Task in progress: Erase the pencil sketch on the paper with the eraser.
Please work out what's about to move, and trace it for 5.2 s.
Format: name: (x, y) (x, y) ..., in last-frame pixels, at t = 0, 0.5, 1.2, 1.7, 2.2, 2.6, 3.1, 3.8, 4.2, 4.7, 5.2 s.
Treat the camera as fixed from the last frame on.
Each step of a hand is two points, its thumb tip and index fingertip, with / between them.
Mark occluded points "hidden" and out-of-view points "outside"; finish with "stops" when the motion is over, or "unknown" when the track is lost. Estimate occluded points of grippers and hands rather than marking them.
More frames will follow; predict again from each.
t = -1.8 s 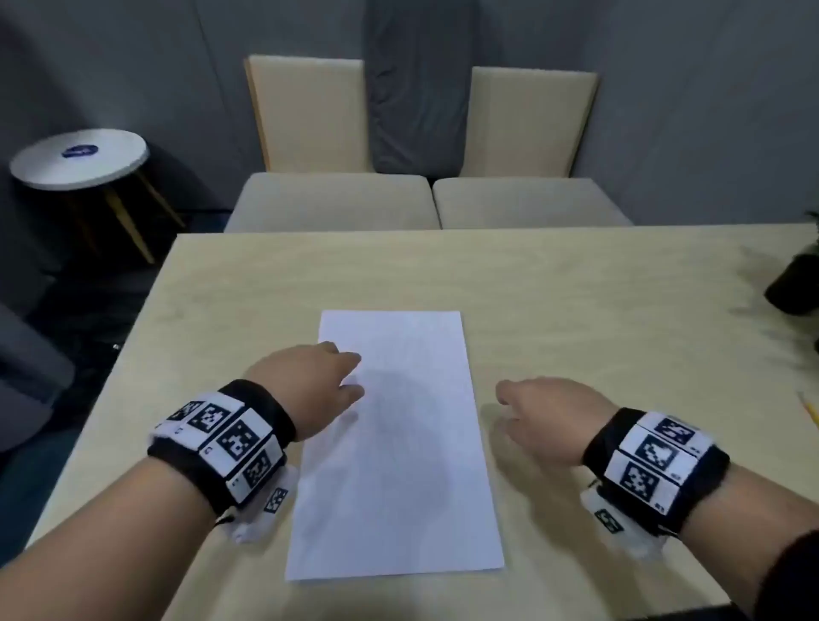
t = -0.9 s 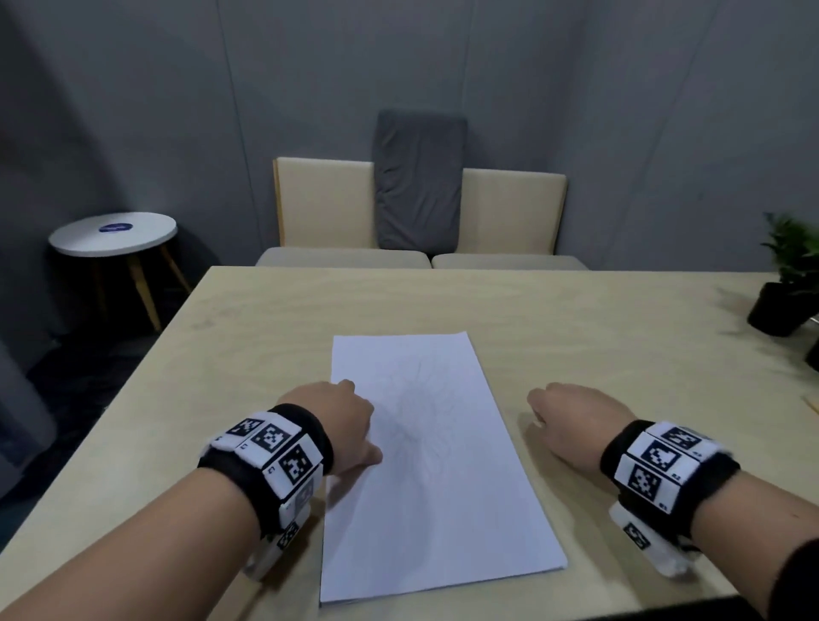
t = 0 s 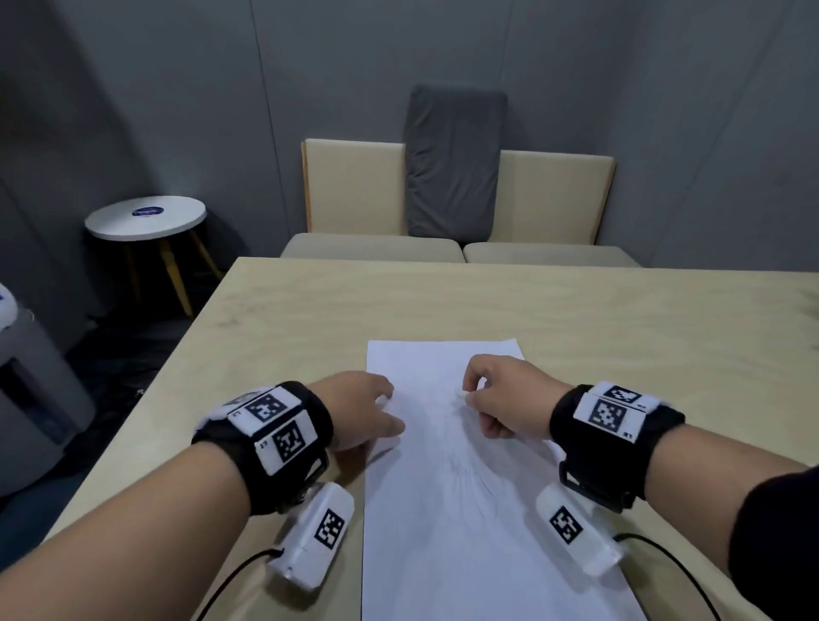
small white eraser: (466, 396) (458, 398) (443, 386) (434, 390) (421, 391) (426, 387) (414, 396) (415, 395) (422, 387) (429, 389) (435, 387)
left hand: (399, 420)/(392, 388) (404, 406)/(396, 382) (386, 394)/(389, 405) (392, 406)/(414, 408) (386, 409)/(417, 407) (391, 409)/(416, 412) (390, 409)/(416, 413) (387, 408)/(415, 409) (391, 412)/(414, 416) (383, 414)/(413, 421) (394, 410)/(407, 421)
right hand: (479, 396)/(471, 396) (477, 397)/(473, 400) (456, 382)/(458, 384) (441, 381)/(444, 385) (427, 380)/(438, 382) (436, 378)/(445, 383) (424, 382)/(430, 390) (424, 382)/(429, 391) (429, 379)/(435, 388) (436, 379)/(441, 387) (442, 376)/(447, 386)

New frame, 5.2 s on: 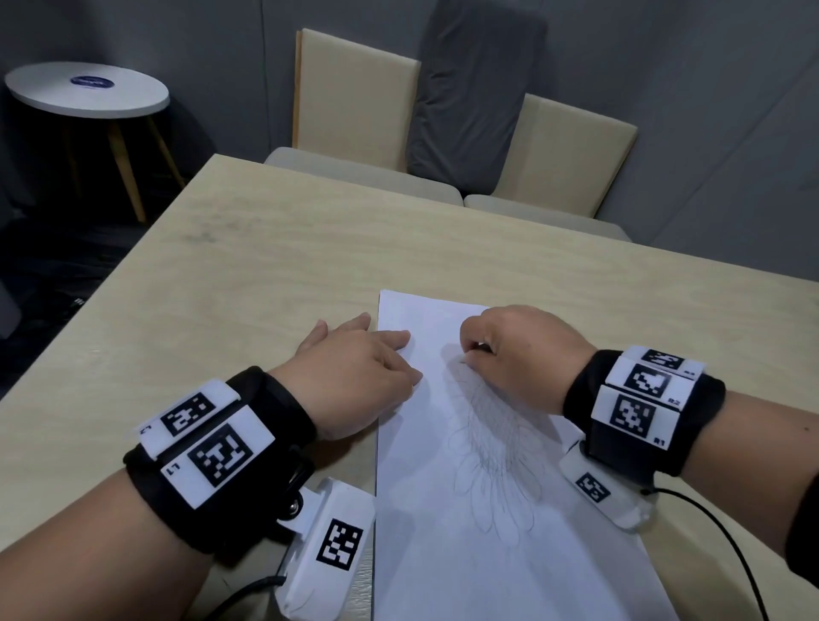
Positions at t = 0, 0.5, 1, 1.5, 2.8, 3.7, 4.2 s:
small white eraser: (463, 359) (455, 362) (461, 366) (453, 384) (454, 351) (476, 361) (452, 353)
left hand: (417, 383)/(428, 396) (416, 381)/(431, 395) (411, 378)/(429, 394) (409, 376)/(422, 394) (407, 377)/(413, 395) (418, 381)/(414, 393) (438, 396)/(470, 387)
right hand: (474, 346)/(478, 359) (462, 353)/(465, 365) (468, 359)/(472, 370) (461, 374)/(467, 385) (461, 343)/(470, 349) (479, 353)/(490, 358) (455, 345)/(462, 351)

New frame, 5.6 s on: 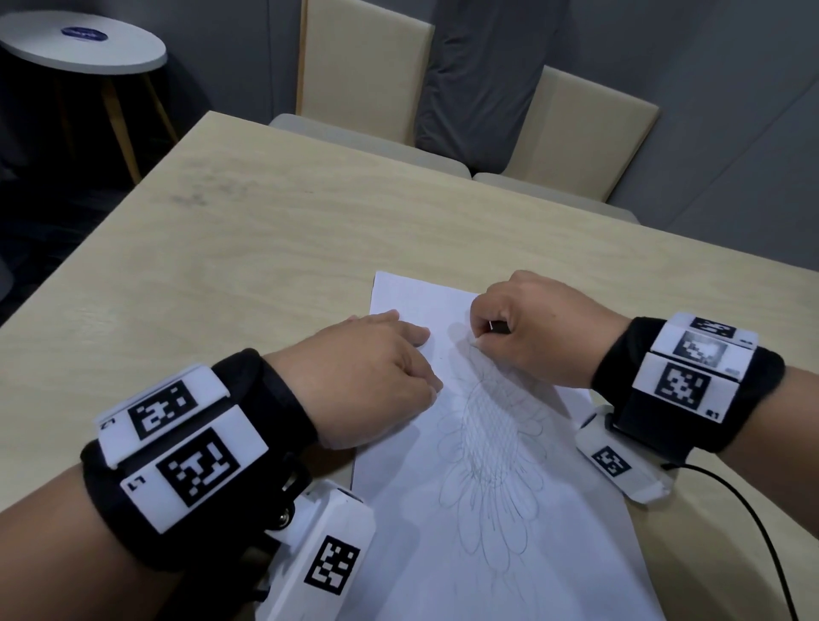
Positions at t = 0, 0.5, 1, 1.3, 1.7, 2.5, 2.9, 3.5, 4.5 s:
small white eraser: (475, 342) (469, 337) (465, 328) (471, 338) (494, 318) (471, 344) (481, 332) (494, 336) (498, 362)
left hand: (436, 380)/(467, 386) (436, 381)/(467, 383) (434, 381)/(466, 385) (435, 382)/(466, 384) (433, 383)/(464, 385) (435, 381)/(447, 396) (436, 380)/(458, 390) (432, 381)/(455, 393) (433, 383)/(431, 397)
right hand: (486, 329)/(488, 342) (479, 323)/(480, 335) (474, 318)/(480, 328) (479, 327)/(488, 338) (506, 311)/(510, 325) (482, 333)/(486, 344) (492, 320)/(498, 333) (508, 326)/(512, 338) (514, 353)/(518, 366)

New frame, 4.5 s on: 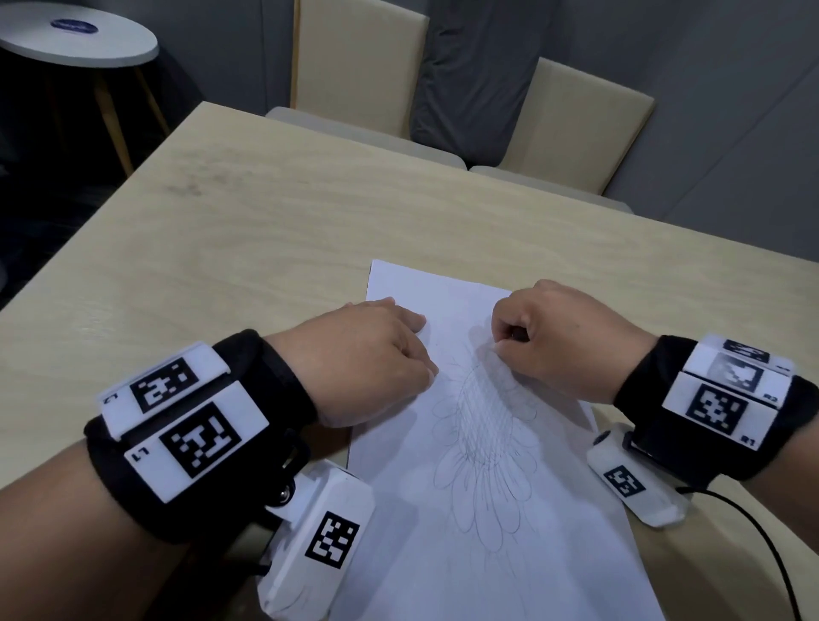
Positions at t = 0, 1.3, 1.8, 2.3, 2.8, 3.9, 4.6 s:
small white eraser: (494, 348) (492, 352) (490, 353) (496, 323) (491, 347) (481, 346) (491, 365)
left hand: (430, 367)/(428, 382) (428, 368)/(427, 383) (429, 365)/(425, 381) (431, 365)/(426, 379) (430, 362)/(417, 379) (428, 360)/(413, 375) (428, 363)/(420, 377)
right hand: (510, 339)/(514, 351) (507, 343)/(510, 357) (503, 345)/(507, 359) (509, 314)/(511, 326) (505, 339)/(508, 352) (495, 336)/(498, 352) (502, 358)/(502, 369)

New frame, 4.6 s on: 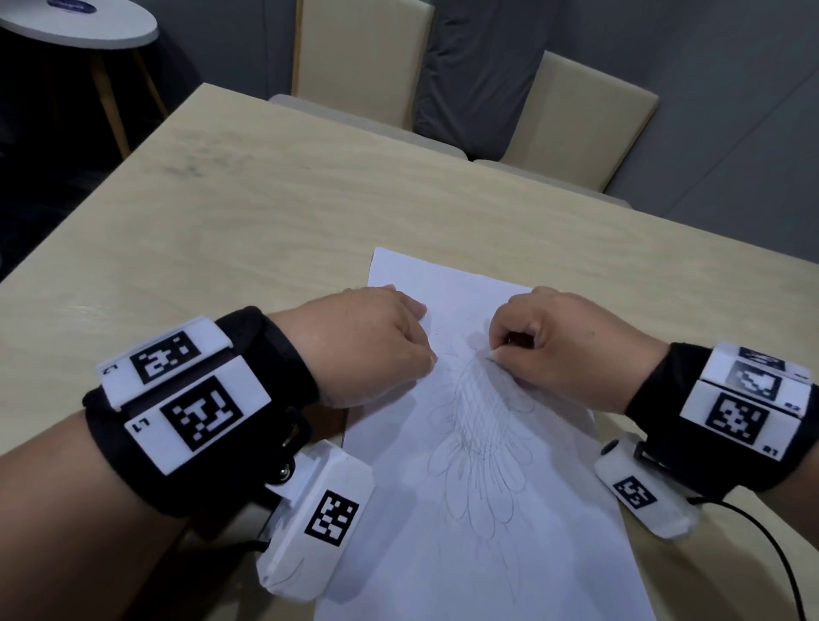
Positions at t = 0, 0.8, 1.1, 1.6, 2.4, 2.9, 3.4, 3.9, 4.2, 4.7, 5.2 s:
small white eraser: (490, 355) (513, 316) (496, 319) (496, 322) (514, 316) (516, 319) (506, 313) (502, 316) (517, 337) (514, 331) (513, 341)
right hand: (502, 347)/(501, 358) (526, 309)/(530, 323) (510, 313)/(514, 324) (511, 315)/(514, 327) (526, 307)/(531, 322) (524, 314)/(531, 326) (518, 306)/(524, 318) (515, 309)/(519, 322) (528, 331)/(535, 345) (525, 326)/(533, 337) (526, 337)/(532, 350)

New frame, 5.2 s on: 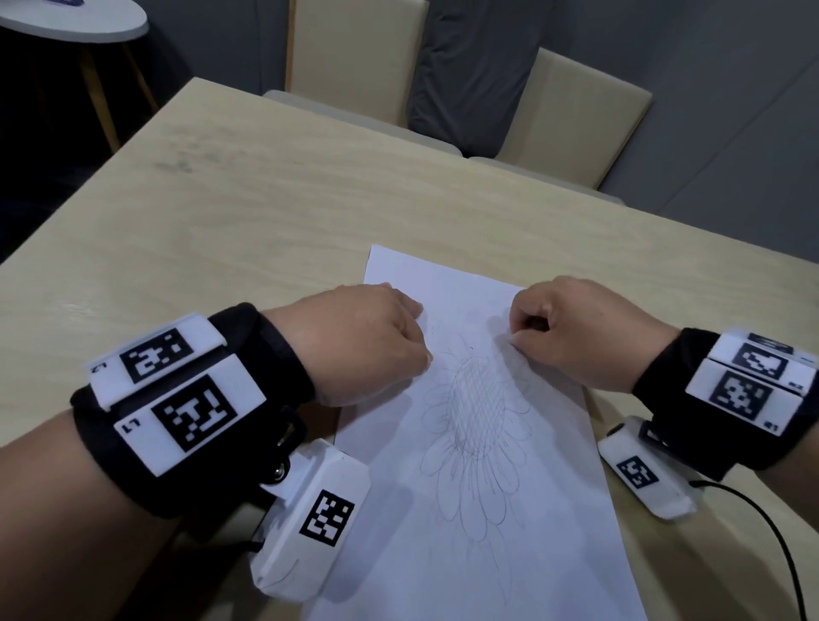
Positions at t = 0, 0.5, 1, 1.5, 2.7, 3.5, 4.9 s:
small white eraser: (508, 338) (496, 317) (509, 324) (506, 349) (504, 346) (501, 343) (520, 347)
right hand: (521, 334)/(528, 346) (508, 311)/(512, 324) (518, 319)/(526, 332) (517, 342)/(524, 356) (515, 341)/(522, 356) (515, 336)/(521, 348) (535, 340)/(543, 354)

